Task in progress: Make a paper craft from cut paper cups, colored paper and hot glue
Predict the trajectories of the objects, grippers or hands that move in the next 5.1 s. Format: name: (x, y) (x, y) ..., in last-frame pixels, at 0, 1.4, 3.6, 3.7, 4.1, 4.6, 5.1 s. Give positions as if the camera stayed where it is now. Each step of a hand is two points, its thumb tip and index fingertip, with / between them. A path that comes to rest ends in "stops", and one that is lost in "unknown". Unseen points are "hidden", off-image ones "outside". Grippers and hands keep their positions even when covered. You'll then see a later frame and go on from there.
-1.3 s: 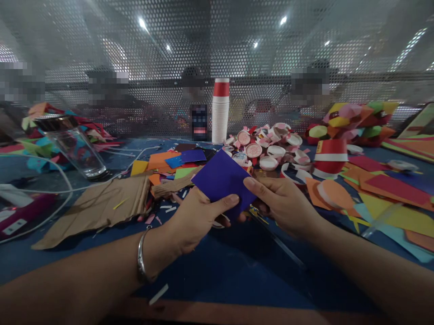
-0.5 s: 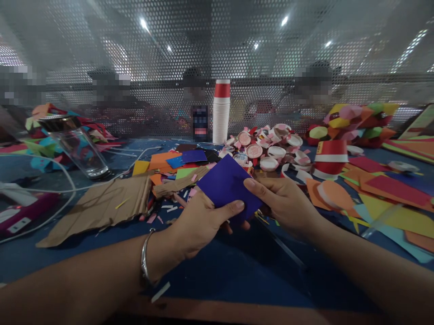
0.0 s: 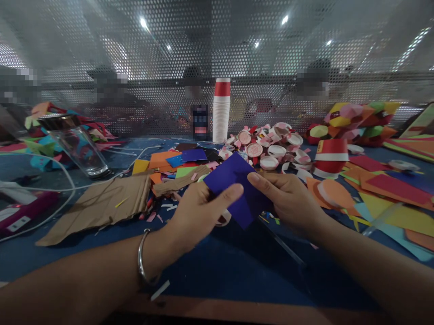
dark blue paper sheet: (237, 190) (251, 215) (199, 203) (194, 201) hidden hidden hidden
dark blue paper strip: hidden hidden (229, 188) (228, 183) (235, 175) (241, 194) (226, 174)
small metal scissors: hidden hidden hidden hidden (254, 175) (262, 170) (267, 165)
left hand: (244, 186)/(240, 194) (247, 189)/(235, 201) (223, 183)/(229, 182) (219, 179)/(221, 176) (226, 179)/(220, 181) (244, 212)/(238, 201) (229, 176)/(221, 168)
right hand: (247, 175)/(253, 201) (244, 180)/(252, 204) (232, 196)/(245, 215) (237, 188)/(251, 209) (256, 164)/(253, 184) (246, 177)/(251, 183) (250, 173)/(257, 184)

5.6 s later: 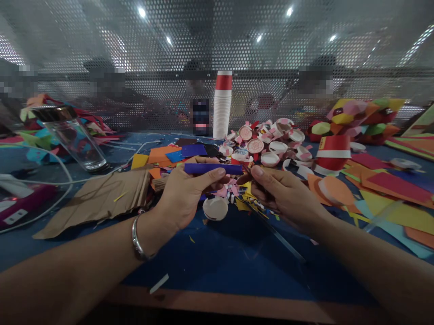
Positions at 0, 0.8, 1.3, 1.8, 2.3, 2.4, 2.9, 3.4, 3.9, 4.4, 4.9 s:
dark blue paper strip: (214, 169) (218, 176) (219, 177) (218, 176) (215, 176) (213, 172) (215, 174) (215, 175) (230, 200) (233, 207) (242, 211)
small metal scissors: (245, 178) (244, 191) (245, 192) (246, 191) (244, 182) (243, 179) (243, 181) (242, 179) (251, 171) (247, 175) hidden
left hand: (228, 169)/(218, 163) (235, 177)/(214, 171) (232, 175)/(225, 172) (227, 172)/(226, 173) (230, 181)/(221, 169) (227, 181)/(217, 164) (231, 181)/(218, 170) (230, 180)/(216, 168) (246, 206)/(235, 186) (247, 191)/(237, 198) (253, 191)/(237, 199)
right hand: (248, 166)/(247, 188) (245, 175)/(251, 201) (244, 177)/(248, 202) (242, 177)/(251, 202) (244, 171)/(246, 193) (244, 172)/(245, 193) (242, 175)/(250, 197) (243, 174)/(251, 195) (243, 176)/(245, 185) (241, 178)/(244, 190) (241, 176)/(247, 196)

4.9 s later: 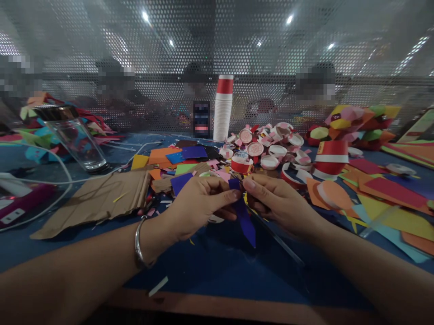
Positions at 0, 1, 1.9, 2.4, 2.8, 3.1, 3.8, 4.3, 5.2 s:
dark blue paper strip: (243, 213) (236, 192) (230, 188) (229, 191) (228, 193) (229, 196) (215, 175) (216, 176) (219, 180)
left hand: (255, 194)/(238, 202) (253, 199)/(233, 204) (237, 194)/(222, 194) (231, 193)/(222, 197) (233, 198)/(223, 199) (228, 197)/(221, 202) (213, 177)/(212, 168) (222, 177)/(226, 180) (234, 193)/(227, 184)
right hand: (242, 179)/(248, 199) (242, 183)/(252, 200) (244, 183)/(252, 203) (241, 187)/(256, 206) (240, 192)/(257, 207) (237, 195)/(255, 210) (240, 189)/(257, 208) (244, 182)/(258, 202) (237, 192)/(257, 207)

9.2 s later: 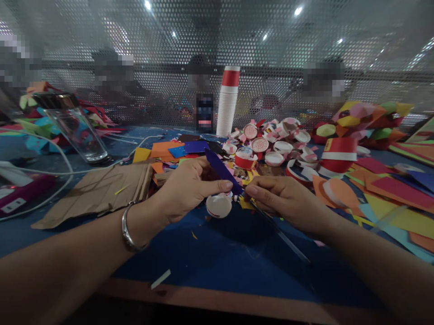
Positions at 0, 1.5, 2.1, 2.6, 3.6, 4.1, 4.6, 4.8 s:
dark blue paper strip: (224, 173) (225, 176) (224, 179) (227, 179) (225, 180) (219, 169) (225, 164) (226, 164)
small metal scissors: hidden hidden hidden hidden (263, 169) (249, 181) (245, 183) (244, 183)
left hand: (243, 191)/(230, 177) (249, 186)/(241, 181) (245, 187)/(241, 183) (243, 188)/(244, 187) (247, 191)/(238, 176) (238, 178)/(238, 180) (244, 189)/(235, 176) (242, 189)/(236, 175)
right hand: (244, 187)/(263, 206) (244, 182)/(254, 202) (246, 183)/(258, 202) (247, 183)/(252, 202) (249, 180)/(253, 185) (254, 171)/(259, 196) (243, 183)/(245, 198) (243, 183)/(247, 200)

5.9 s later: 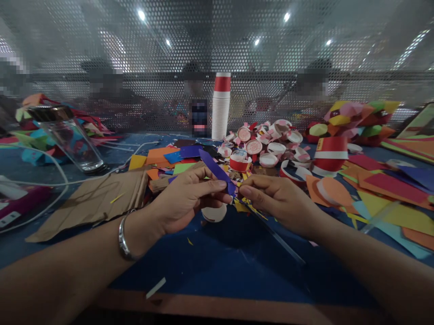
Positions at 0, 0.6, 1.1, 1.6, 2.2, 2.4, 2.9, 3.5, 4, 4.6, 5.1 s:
dark blue paper strip: (218, 172) (215, 179) (213, 185) (215, 184) (214, 182) (213, 180) (211, 182) (217, 195) (221, 194) (220, 177) (233, 180)
small metal scissors: hidden hidden hidden hidden hidden hidden (251, 184) (249, 188) (250, 185) (240, 193) (241, 190)
left hand: (232, 183)/(225, 182) (244, 189)/(236, 190) (253, 190)/(243, 195) (247, 191)/(243, 192) (238, 188)/(236, 194) (235, 183)/(233, 190) (239, 184)/(233, 187) (215, 165)/(205, 177) (229, 199)/(231, 200) (225, 182)/(227, 162) (233, 195)/(239, 170)
right hand: (235, 186)/(244, 205) (237, 190)/(244, 205) (237, 190)/(239, 204) (238, 187)/(241, 205) (243, 178)/(252, 196) (242, 181)/(248, 197) (234, 201)/(239, 199) (234, 203)/(248, 205) (237, 203)/(249, 205) (243, 178)/(250, 196) (236, 189)/(239, 199)

